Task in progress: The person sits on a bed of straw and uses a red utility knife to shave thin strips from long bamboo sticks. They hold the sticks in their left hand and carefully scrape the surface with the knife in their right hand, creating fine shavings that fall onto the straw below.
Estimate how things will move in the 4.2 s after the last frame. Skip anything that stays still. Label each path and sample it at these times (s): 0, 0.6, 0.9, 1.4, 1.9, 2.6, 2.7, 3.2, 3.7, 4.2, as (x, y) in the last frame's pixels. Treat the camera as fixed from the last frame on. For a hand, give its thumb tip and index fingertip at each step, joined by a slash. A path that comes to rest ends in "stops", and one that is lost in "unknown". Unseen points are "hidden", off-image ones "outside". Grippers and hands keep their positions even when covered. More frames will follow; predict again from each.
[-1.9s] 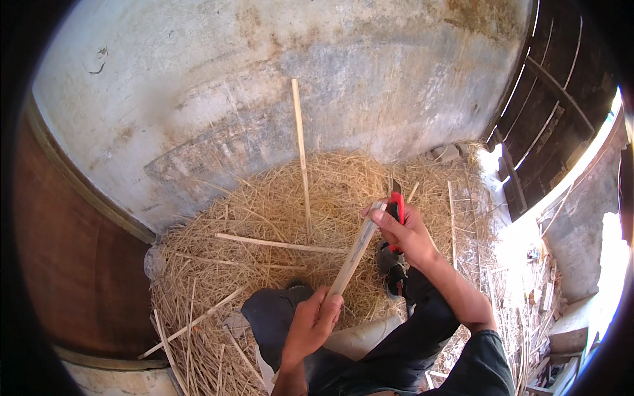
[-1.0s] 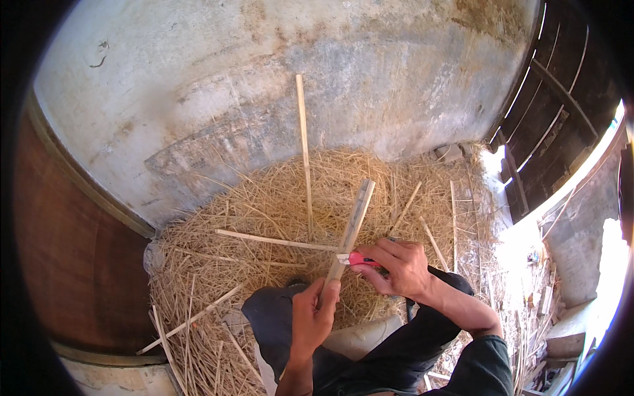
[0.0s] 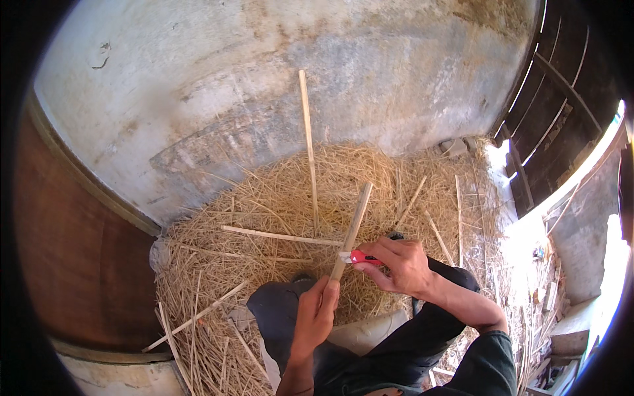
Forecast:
flat bamboo strip: (343, 257) (351, 280) (341, 268) (343, 260) (348, 273) (342, 262) (344, 266) (337, 277) (347, 274) (361, 255)
red utility knife: (368, 258) (427, 186) (386, 233) (365, 258) (402, 204) (368, 252) (390, 223) (411, 201) (423, 196) (465, 178)
left hand: (333, 281)/(336, 299) (332, 302)/(331, 323) (329, 291)/(332, 308) (331, 280)/(336, 299) (329, 298)/(329, 319) (333, 285)/(332, 299) (332, 292)/(332, 306) (332, 296)/(327, 304) (317, 322)/(304, 300) (292, 326)/(287, 322)
right hand: (359, 267)/(360, 252) (411, 192)/(412, 182) (379, 236)/(380, 224) (357, 266)/(358, 253) (391, 209)/(392, 200) (362, 258)/(364, 247) (381, 224)/(382, 212) (394, 198)/(387, 202) (406, 188)/(395, 203) (460, 154)/(443, 157)

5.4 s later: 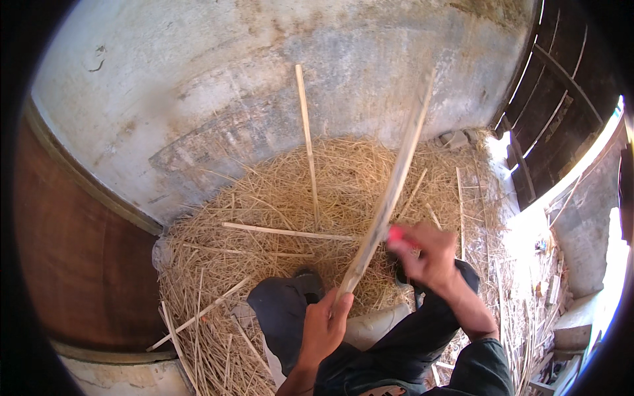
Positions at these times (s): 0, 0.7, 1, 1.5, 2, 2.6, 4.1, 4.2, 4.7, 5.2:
flat bamboo strip: (384, 213) (394, 232) (391, 223) (385, 204) (382, 207) (378, 211) (378, 232) (379, 233) (377, 236) (390, 243)
red utility knife: (403, 240) (424, 212) (418, 217) (379, 260) (378, 257) (377, 258) (404, 214) (407, 212) (406, 221) (433, 211)
left hand: (349, 296)/(346, 305) (353, 297)/(347, 292) (360, 287)/(358, 287) (362, 272)/(354, 269) (354, 273)/(347, 280) (349, 282)/(341, 289) (337, 300)/(352, 311) (338, 296)/(353, 300) (352, 278)/(365, 277) (350, 285)/(365, 282)
right hand: (392, 241)/(397, 227) (401, 212)/(398, 220) (398, 217)/(394, 212) (369, 268)/(372, 251) (369, 263)/(374, 248) (366, 266)/(371, 249) (381, 221)/(378, 219) (382, 221)/(380, 222) (387, 230)/(379, 232) (413, 211)/(406, 216)

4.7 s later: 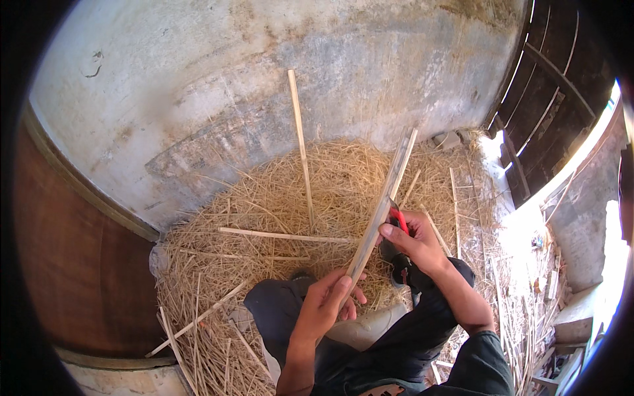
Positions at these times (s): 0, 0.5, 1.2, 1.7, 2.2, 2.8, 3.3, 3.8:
flat bamboo strip: (371, 235) (384, 241) (366, 210) (366, 212) (367, 213) (376, 240) (360, 228) (368, 238)
red utility knife: (399, 219) (425, 208) (372, 261) (370, 263) (375, 256) (423, 197) (401, 220) (398, 220)
left hand: (348, 277)/(361, 275) (346, 284)/(361, 281) (350, 280)/(352, 285) (345, 275)/(345, 293) (345, 281)/(344, 299) (346, 302)/(343, 319) (335, 295)/(338, 313) (351, 279)/(355, 276)
right hand: (381, 228)/(373, 230) (406, 209)/(399, 215) (363, 271)/(366, 252) (362, 272)/(365, 252) (365, 264)/(369, 247) (407, 199)/(413, 188) (384, 225)/(385, 208) (375, 231)/(372, 218)

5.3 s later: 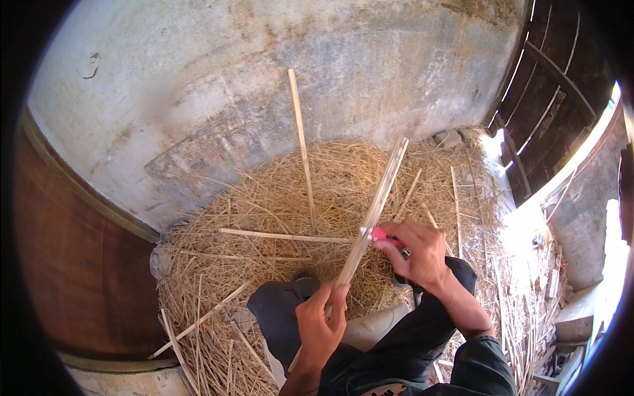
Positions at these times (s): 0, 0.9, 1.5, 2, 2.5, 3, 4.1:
flat bamboo strip: (361, 243) (352, 287) (342, 243) (349, 237) (350, 238) (354, 242) (350, 269)
red utility knife: (386, 238) (446, 179) (365, 263) (360, 267) (363, 264) (376, 248) (401, 220)
left hand: (345, 287)/(345, 285) (329, 326)/(333, 328) (330, 286)/(337, 285) (339, 277)/(341, 277) (336, 280)/(338, 283) (335, 288)/(337, 291) (335, 306)/(340, 313)
right hand: (373, 249)/(379, 235) (432, 176)/(435, 172) (357, 270)/(360, 254) (354, 276)/(355, 260) (356, 272)/(358, 257) (366, 255)/(371, 242) (380, 224)/(377, 220)

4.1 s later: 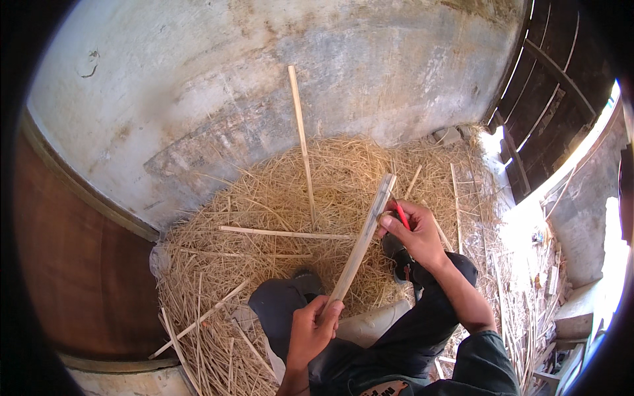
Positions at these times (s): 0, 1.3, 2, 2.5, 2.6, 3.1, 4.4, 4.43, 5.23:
flat bamboo strip: (352, 265) (352, 251) (344, 282) (343, 263) (343, 266) (343, 287) (336, 277) (334, 273) (344, 260)
red utility knife: (402, 216) (375, 250) (432, 196) (370, 254) (372, 252) (427, 196) (427, 197) (415, 209) (368, 257)
left hand: (337, 302)/(342, 309) (341, 280)/(346, 295) (330, 310)/(335, 324) (333, 293)/(337, 308) (333, 296)/(338, 311) (328, 317)/(332, 331) (331, 308)/(325, 321) (330, 304)/(324, 317) (339, 287)/(335, 305)
right hand: (381, 220)/(378, 216) (366, 258)/(373, 244) (415, 199)/(419, 191) (362, 264)/(367, 246) (364, 260)/(369, 245) (416, 198)/(420, 189) (414, 198)/(416, 190) (404, 210)/(406, 201) (359, 265)/(365, 252)

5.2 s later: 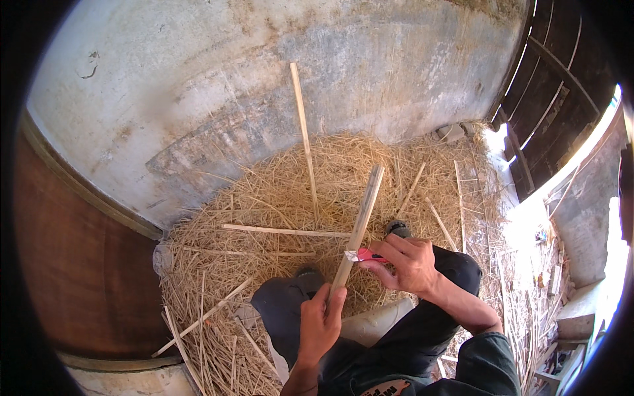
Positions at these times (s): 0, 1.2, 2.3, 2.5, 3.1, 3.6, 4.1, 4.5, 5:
flat bamboo strip: (348, 259) (345, 255) (343, 268) (347, 254) (369, 291) (328, 267) (199, 226) (141, 286) (210, 164)
red utility knife: (371, 256) (388, 242) (406, 222) (370, 261) (435, 188) (403, 214) (407, 205) (402, 208) (403, 208)
left hand: (342, 287)/(338, 305) (331, 283)/(336, 305) (334, 296)/(332, 311) (338, 285)/(335, 302) (356, 318)/(348, 328) (328, 288)/(331, 282) (214, 259)/(220, 249) (125, 284)/(134, 264) (226, 194)/(235, 185)
right hand: (363, 265)/(369, 251) (375, 251)/(379, 234) (393, 225)/(395, 213) (360, 269)/(363, 252) (420, 187)/(422, 181) (399, 215)/(397, 203) (407, 211)/(403, 196) (406, 208)/(404, 199) (406, 211)/(400, 181)

